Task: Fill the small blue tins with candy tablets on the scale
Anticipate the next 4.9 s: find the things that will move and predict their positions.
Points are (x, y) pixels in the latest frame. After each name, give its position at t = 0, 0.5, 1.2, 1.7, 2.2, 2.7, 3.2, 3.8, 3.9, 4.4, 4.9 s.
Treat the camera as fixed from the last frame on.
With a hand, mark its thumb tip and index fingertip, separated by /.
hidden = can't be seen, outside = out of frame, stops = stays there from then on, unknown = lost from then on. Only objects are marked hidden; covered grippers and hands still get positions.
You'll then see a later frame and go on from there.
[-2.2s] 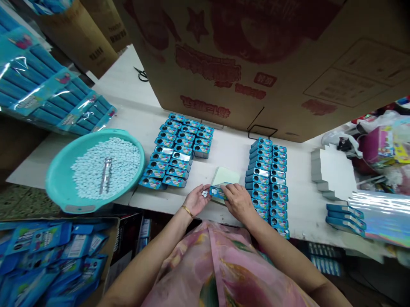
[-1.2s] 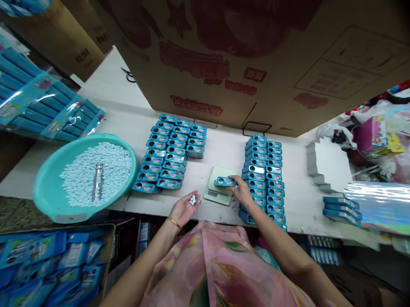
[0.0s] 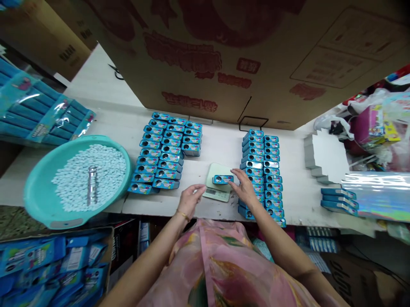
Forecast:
small blue tin: (223, 179) (223, 179) (205, 168) (190, 154) stops
small blue tin: hidden hidden hidden hidden (240, 210) (221, 181) (222, 180) (222, 181) (217, 181) (206, 189) (213, 190)
handful of white candy tablets: (179, 207) (175, 201) (143, 232) (156, 223) (171, 217) (173, 217) (176, 211) (185, 201) (189, 199) (198, 186) (200, 186)
left hand: (206, 188)/(204, 187) (179, 191)/(181, 190) (145, 222)/(147, 217) (160, 214)/(163, 210) (174, 208)/(177, 205) (174, 209)/(178, 206) (177, 210)/(177, 200) (187, 196)/(189, 193) (187, 191)/(191, 190) (194, 178)/(200, 177) (198, 179)/(202, 178)
right hand: (230, 182)/(230, 171) (228, 185)/(228, 170) (207, 172)/(204, 163) (246, 194)/(244, 189) (245, 214)/(242, 212) (228, 183)/(224, 178) (243, 184)/(239, 181) (227, 186)/(226, 174) (222, 186)/(219, 177) (211, 194)/(203, 185) (215, 196)/(206, 187)

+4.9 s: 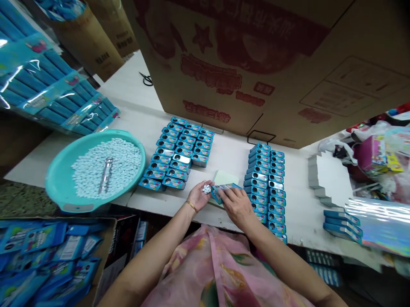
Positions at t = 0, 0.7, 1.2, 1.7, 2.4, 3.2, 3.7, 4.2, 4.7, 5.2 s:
small blue tin: (221, 193) (229, 186) (228, 186) (228, 186) (216, 191) (223, 188) (228, 187) (228, 187) (228, 187) (215, 195)
handful of white candy tablets: (207, 189) (193, 198) (183, 210) (182, 210) (196, 198) (201, 193) (182, 209) (180, 210) (180, 208) (201, 195)
left hand: (206, 182)/(210, 181) (192, 191)/(195, 189) (182, 204)/(185, 200) (182, 204)/(185, 200) (194, 191)/(198, 189) (200, 186)/(203, 185) (181, 203)/(184, 199) (180, 205)/(182, 199) (181, 204)/(183, 199) (200, 186)/(204, 185)
right hand: (222, 200)/(215, 189) (233, 190)/(233, 182) (246, 191)/(244, 184) (236, 193)/(238, 181) (223, 196)/(219, 185) (229, 193)/(228, 185) (242, 190)/(246, 178) (246, 189)/(246, 183) (235, 193)/(237, 182) (222, 201)/(218, 190)

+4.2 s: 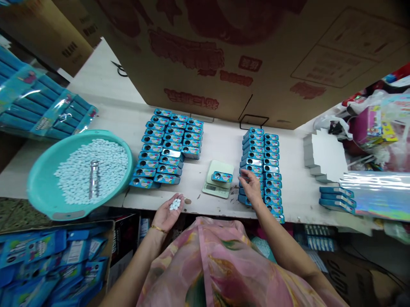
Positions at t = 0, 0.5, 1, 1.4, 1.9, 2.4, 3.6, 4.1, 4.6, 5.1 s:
small blue tin: (222, 177) (222, 177) (208, 186) (210, 185) (222, 174) (222, 175) (191, 162) (190, 159) stops
small blue tin: hidden hidden hidden hidden hidden (252, 201) hidden (250, 200) (228, 188) (222, 179)
handful of white candy tablets: (176, 205) (175, 203) (195, 188) (197, 188) (190, 187) (192, 209) (172, 213) (181, 206) (184, 207) (176, 209)
left hand: (175, 199)/(177, 194) (176, 198)/(178, 193) (193, 179)/(197, 178) (195, 180)/(198, 179) (188, 181)/(191, 178) (194, 201)/(196, 198) (172, 207)/(175, 201) (182, 200)/(186, 196) (185, 201)/(188, 197) (177, 203)/(180, 198)
right hand: (241, 177)/(240, 170) (230, 182)/(231, 171) (217, 192)/(211, 181) (218, 191)/(213, 180) (226, 179)/(227, 170) (199, 210)/(195, 207) (198, 166)/(194, 158) (250, 204)/(248, 199) (233, 193)/(228, 191) (235, 182)/(235, 172)

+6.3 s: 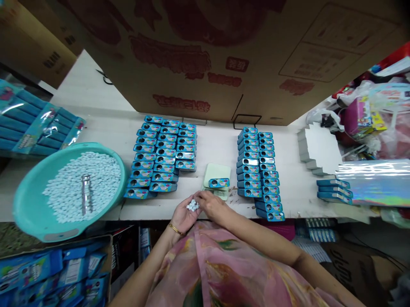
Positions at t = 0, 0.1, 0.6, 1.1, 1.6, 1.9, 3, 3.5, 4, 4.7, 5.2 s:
handful of white candy tablets: (193, 206) (195, 206) (197, 196) (182, 214) (187, 221) (190, 220) (179, 221) (181, 222) (190, 214) (195, 217) (187, 215)
left hand: (194, 197)/(198, 193) (196, 197)/(199, 194) (197, 190)/(201, 186) (183, 208)/(187, 202) (190, 210)/(194, 205) (193, 209)/(197, 207) (181, 213)/(186, 209) (182, 214)/(187, 209) (191, 206)/(196, 201) (197, 208)/(202, 206) (188, 207)/(193, 202)
right hand: (200, 206)/(193, 200) (201, 204)/(196, 199) (216, 186)/(210, 184) (227, 194)/(221, 191) (197, 224)/(192, 220) (198, 223)/(196, 222) (227, 210)/(223, 208) (225, 212)/(222, 214) (212, 198)/(207, 194) (204, 214)/(201, 212) (225, 182)/(220, 181)

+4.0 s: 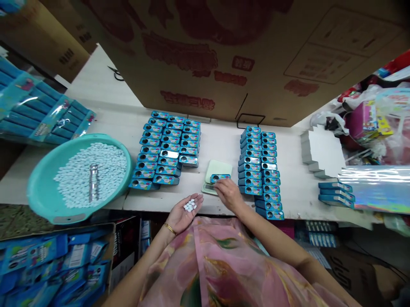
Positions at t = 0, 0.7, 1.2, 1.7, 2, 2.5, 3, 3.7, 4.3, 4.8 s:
small blue tin: (220, 178) (220, 178) (220, 178) (220, 178) (206, 175) (186, 167) stops
small blue tin: (252, 190) (252, 190) (252, 190) (252, 190) (252, 190) (250, 190) (247, 189) (219, 177) stops
handful of white candy tablets: (190, 206) (195, 209) (187, 207) (168, 212) (164, 215) (169, 213) (186, 193) (187, 206) (191, 210) (198, 195)
left hand: (192, 198)/(196, 194) (198, 201)/(203, 199) (189, 199)/(194, 195) (169, 205)/(173, 198) (165, 207)/(168, 201) (171, 205)/(175, 199) (189, 187)/(192, 183) (187, 195)/(194, 191) (193, 199)/(197, 198) (198, 189)/(203, 186)
right hand: (212, 191)/(208, 187) (204, 206)/(202, 204) (226, 177)/(221, 176) (225, 184)/(225, 170) (210, 181)/(208, 172) (231, 185)/(229, 181) (250, 194)/(247, 192) (193, 204)/(189, 199) (194, 211)/(191, 208) (215, 178)/(211, 178)

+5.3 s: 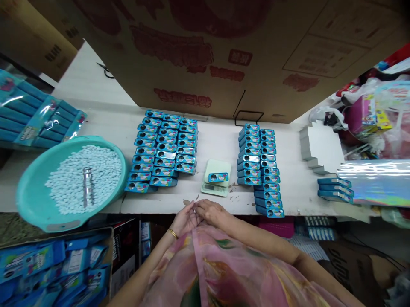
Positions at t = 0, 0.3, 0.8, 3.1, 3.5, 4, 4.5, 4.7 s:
small blue tin: (250, 180) (250, 180) (250, 180) (246, 181) (223, 180) (218, 175) stops
handful of white candy tablets: hidden hidden hidden (94, 195) (163, 213) (172, 219) (201, 219) (206, 218)
left hand: (196, 201)/(203, 199) (196, 202)/(206, 200) (197, 199)/(204, 200) (96, 188)/(94, 193) (167, 203)/(166, 205) (175, 210)/(178, 206) (203, 207)/(208, 206) (207, 206)/(211, 207)
right hand: (199, 214)/(194, 211) (197, 215)/(194, 213) (207, 198)/(204, 196) (249, 185)/(247, 182) (230, 183)/(226, 182) (210, 202)/(207, 194) (205, 217)/(202, 216) (212, 215)/(208, 213)

